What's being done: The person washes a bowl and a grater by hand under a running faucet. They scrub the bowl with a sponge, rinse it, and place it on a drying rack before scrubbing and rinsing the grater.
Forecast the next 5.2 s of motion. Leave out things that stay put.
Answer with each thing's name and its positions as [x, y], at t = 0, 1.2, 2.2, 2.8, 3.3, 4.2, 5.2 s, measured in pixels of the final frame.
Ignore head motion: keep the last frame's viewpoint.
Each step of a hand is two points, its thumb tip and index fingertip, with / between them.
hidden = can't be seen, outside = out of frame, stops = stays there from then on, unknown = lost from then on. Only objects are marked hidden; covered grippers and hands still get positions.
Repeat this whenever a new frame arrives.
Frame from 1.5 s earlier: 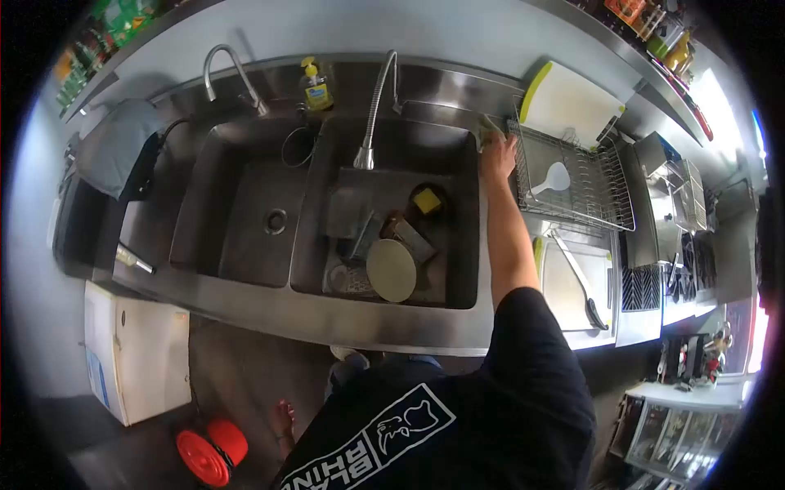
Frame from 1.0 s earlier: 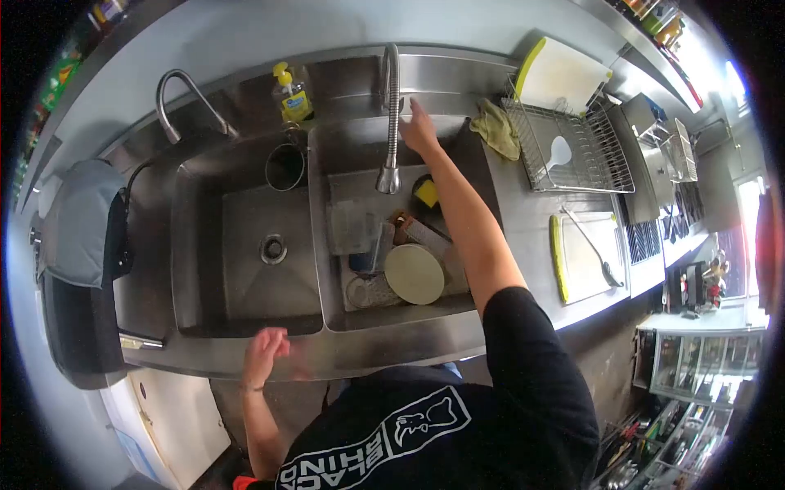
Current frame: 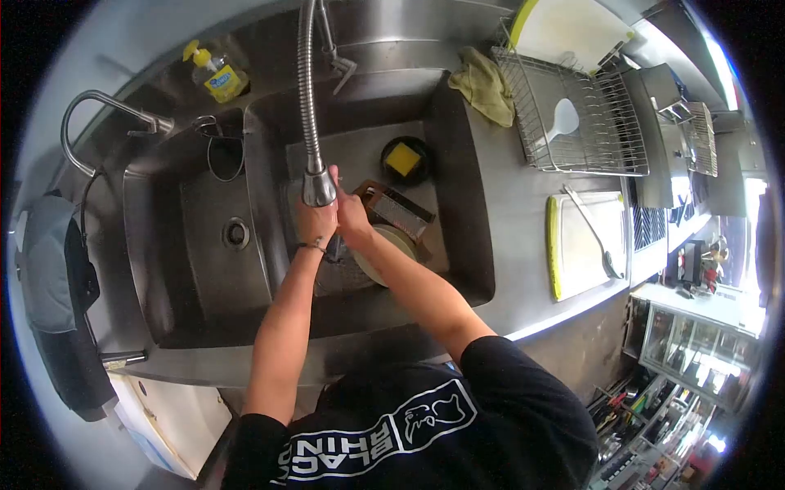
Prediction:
green bowl with white inside: [388, 251] [390, 247] [343, 204] [340, 206] [339, 217] [341, 226] [338, 231]
yellow sponge: [402, 159] [430, 171] [318, 212] [315, 216] [340, 194] [338, 189] [322, 207]
left hand: [336, 183]/[330, 191] [361, 236]/[365, 225] [304, 210]/[290, 191] [301, 214]/[290, 196] [309, 220]/[296, 203] [314, 232]/[300, 213] [311, 239]/[296, 222]
right hand: [331, 191]/[324, 201] [425, 171]/[421, 172] [327, 220]/[330, 213] [321, 228]/[321, 218] [339, 207]/[341, 192] [323, 204]/[331, 194] [315, 213]/[321, 202]

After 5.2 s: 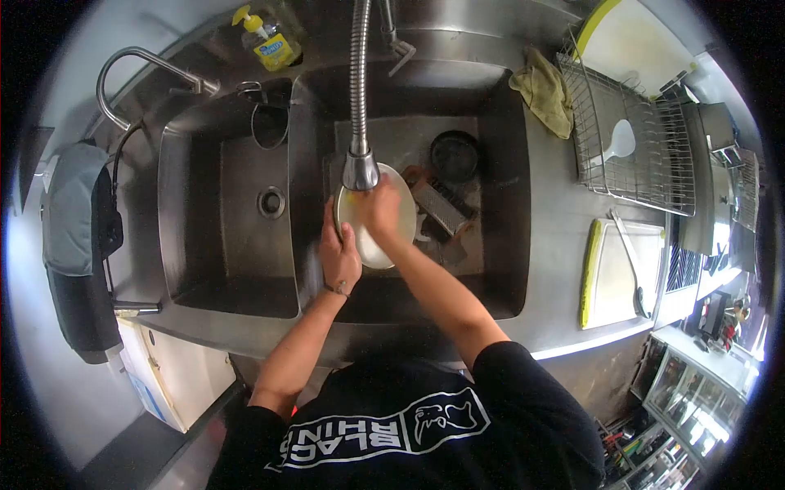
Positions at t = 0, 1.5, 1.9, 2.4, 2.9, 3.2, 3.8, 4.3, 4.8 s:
green bowl with white inside: [375, 217] [372, 206] [371, 213] [378, 212] [349, 208] [355, 214] [363, 211] [349, 212] [353, 204]
yellow sponge: [362, 190] [351, 207] [359, 200] [359, 200] [359, 201] [353, 197] [327, 199] [359, 192] [330, 207]
left hand: [345, 221]/[333, 201] [343, 217]/[327, 194] [342, 220]/[327, 199] [349, 227]/[333, 204] [322, 215]/[306, 194] [319, 218]/[311, 197] [324, 215]/[311, 195] [322, 214]/[309, 194] [322, 212]/[304, 190]
right hand: [353, 194]/[362, 184] [359, 216]/[361, 198] [355, 203]/[361, 200] [341, 198]/[344, 195] [365, 206]/[368, 200] [342, 219]/[349, 187] [329, 221]/[337, 190] [359, 200]/[363, 190] [336, 220]/[344, 206]

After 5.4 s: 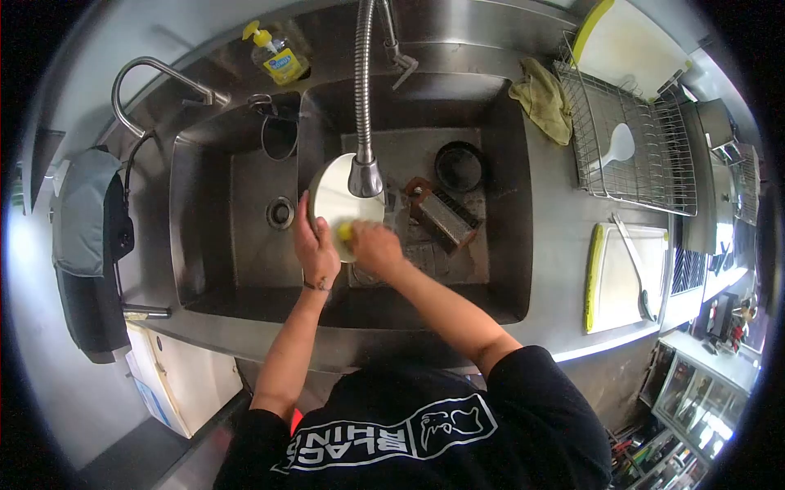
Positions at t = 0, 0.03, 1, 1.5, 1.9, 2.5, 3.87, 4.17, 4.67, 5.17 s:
green bowl with white inside: [347, 207] [350, 211] [377, 223] [372, 215] [365, 215] [364, 233] [357, 218] [357, 221] [382, 243] [385, 232]
yellow sponge: [347, 232] [360, 223] [351, 203] [337, 198] [333, 232] [420, 193] [367, 229] [390, 229] [440, 202] [376, 259]
left hand: [319, 218]/[303, 199] [327, 219]/[310, 199] [338, 222]/[329, 203] [331, 219]/[322, 198] [323, 216]/[317, 198] [303, 215]/[333, 210] [304, 221]/[324, 217] [307, 227]/[326, 222] [325, 243]/[339, 235] [343, 229]/[343, 219]
right hand: [350, 242]/[357, 233] [356, 230]/[363, 221] [341, 223]/[344, 193] [332, 223]/[335, 185] [337, 256]/[330, 222] [406, 191]/[400, 189] [374, 236]/[375, 208] [392, 221]/[393, 199] [432, 185]/[423, 197] [375, 267]/[369, 237]

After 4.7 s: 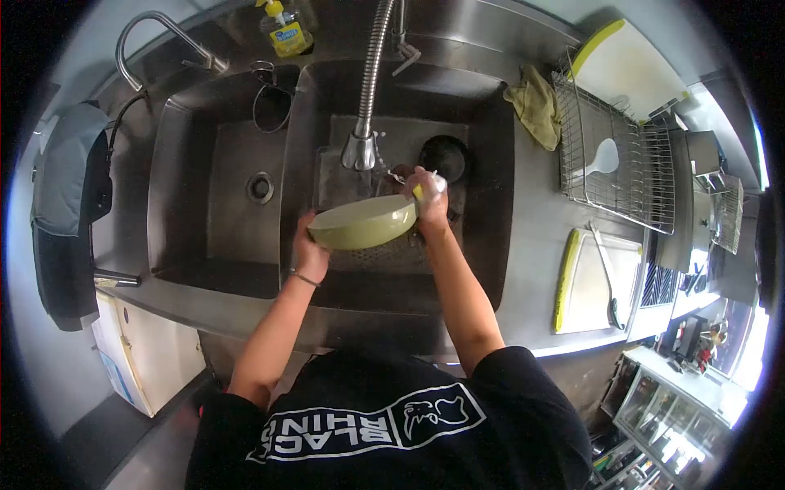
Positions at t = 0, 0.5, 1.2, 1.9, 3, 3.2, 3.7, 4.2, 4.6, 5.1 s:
green bowl with white inside: [363, 223] [367, 212] [356, 195] [362, 204] [350, 205] [368, 204] [383, 175] [370, 203] [365, 202] [392, 206]
yellow sponge: [424, 189] [354, 239] [365, 198] [346, 199] [339, 234] [380, 211] [460, 269] [467, 288] stops
left hand: [306, 217]/[320, 212] [326, 205]/[326, 196] [316, 201]/[306, 183] [329, 205]/[314, 187] [312, 201]/[301, 183] [333, 192]/[323, 173] [338, 181]/[357, 158] [327, 182]/[323, 174] [317, 207]/[328, 204] [372, 180]/[379, 165]
right hand: [418, 171]/[409, 182] [353, 247]/[349, 217] [355, 219]/[360, 183] [347, 206]/[351, 196] [343, 243]/[339, 228] [380, 212]/[377, 197] [463, 273]/[462, 260] [468, 295]/[472, 282] stops

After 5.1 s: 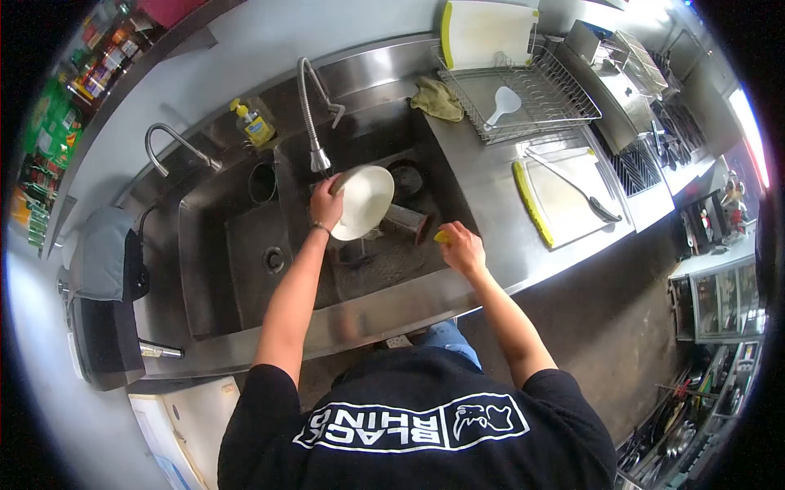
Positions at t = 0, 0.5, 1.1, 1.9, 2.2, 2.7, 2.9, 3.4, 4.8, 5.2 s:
green bowl with white inside: [361, 202] [336, 190] [338, 211] [346, 180] [342, 198] [331, 209] [339, 221] [397, 148] [534, 49] [529, 47]
yellow sponge: [442, 236] [443, 234] [442, 236] [444, 235] [443, 235] [443, 235] [442, 235] [443, 238] [458, 229] [453, 232]
left hand: [340, 189]/[341, 179] [304, 189]/[309, 201] [313, 225]/[324, 221] [317, 182]/[321, 177] [318, 207]/[330, 203] [304, 214]/[302, 214] [311, 225]/[306, 214] [378, 158]/[390, 129] [549, 47]/[544, 24] [541, 74]/[535, 60]
right hand: [445, 242]/[443, 230] [447, 241]/[445, 228] [446, 242]/[442, 229] [448, 240]/[445, 228] [446, 241]/[443, 228] [446, 242]/[443, 227] [446, 242]/[443, 228] [447, 246]/[443, 230] [464, 238]/[457, 221] [459, 239]/[452, 224]

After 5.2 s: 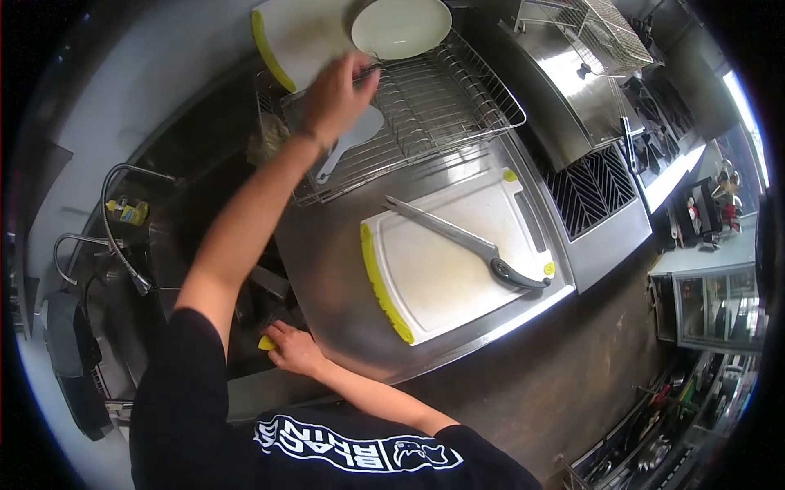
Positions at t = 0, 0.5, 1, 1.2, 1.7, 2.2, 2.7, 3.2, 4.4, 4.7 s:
yellow sponge: [266, 343] [263, 348] [261, 348] [259, 349] [260, 340] [267, 330] [297, 297] [262, 295] [290, 229] [211, 252]
metal box grater with orange trim: [269, 283] [269, 283] [269, 283] [269, 283] [269, 283] [269, 283] [264, 278] [226, 278] [191, 288] [184, 290]
white rice paddle: [353, 132] [319, 129] [307, 137] stops
wide-bladed kitchen knife: [246, 297] [246, 297] [246, 297] [246, 297] [246, 297] [242, 299] [237, 310] hidden hidden hidden
left hand: [378, 80]/[364, 57] [331, 154]/[318, 130] [233, 211]/[231, 202] [236, 299]/[226, 292] [221, 300]/[212, 307] [234, 308]/[232, 304] [219, 319]/[219, 322] [192, 302]/[197, 297] unknown
right hand: [274, 351]/[267, 332] [270, 355]/[264, 338] [270, 356]/[261, 339] [267, 355]/[256, 340] [267, 345]/[254, 331] [272, 337]/[262, 320] [285, 287]/[291, 290] [251, 289]/[252, 283] [285, 231]/[288, 211] [205, 248]/[206, 242]

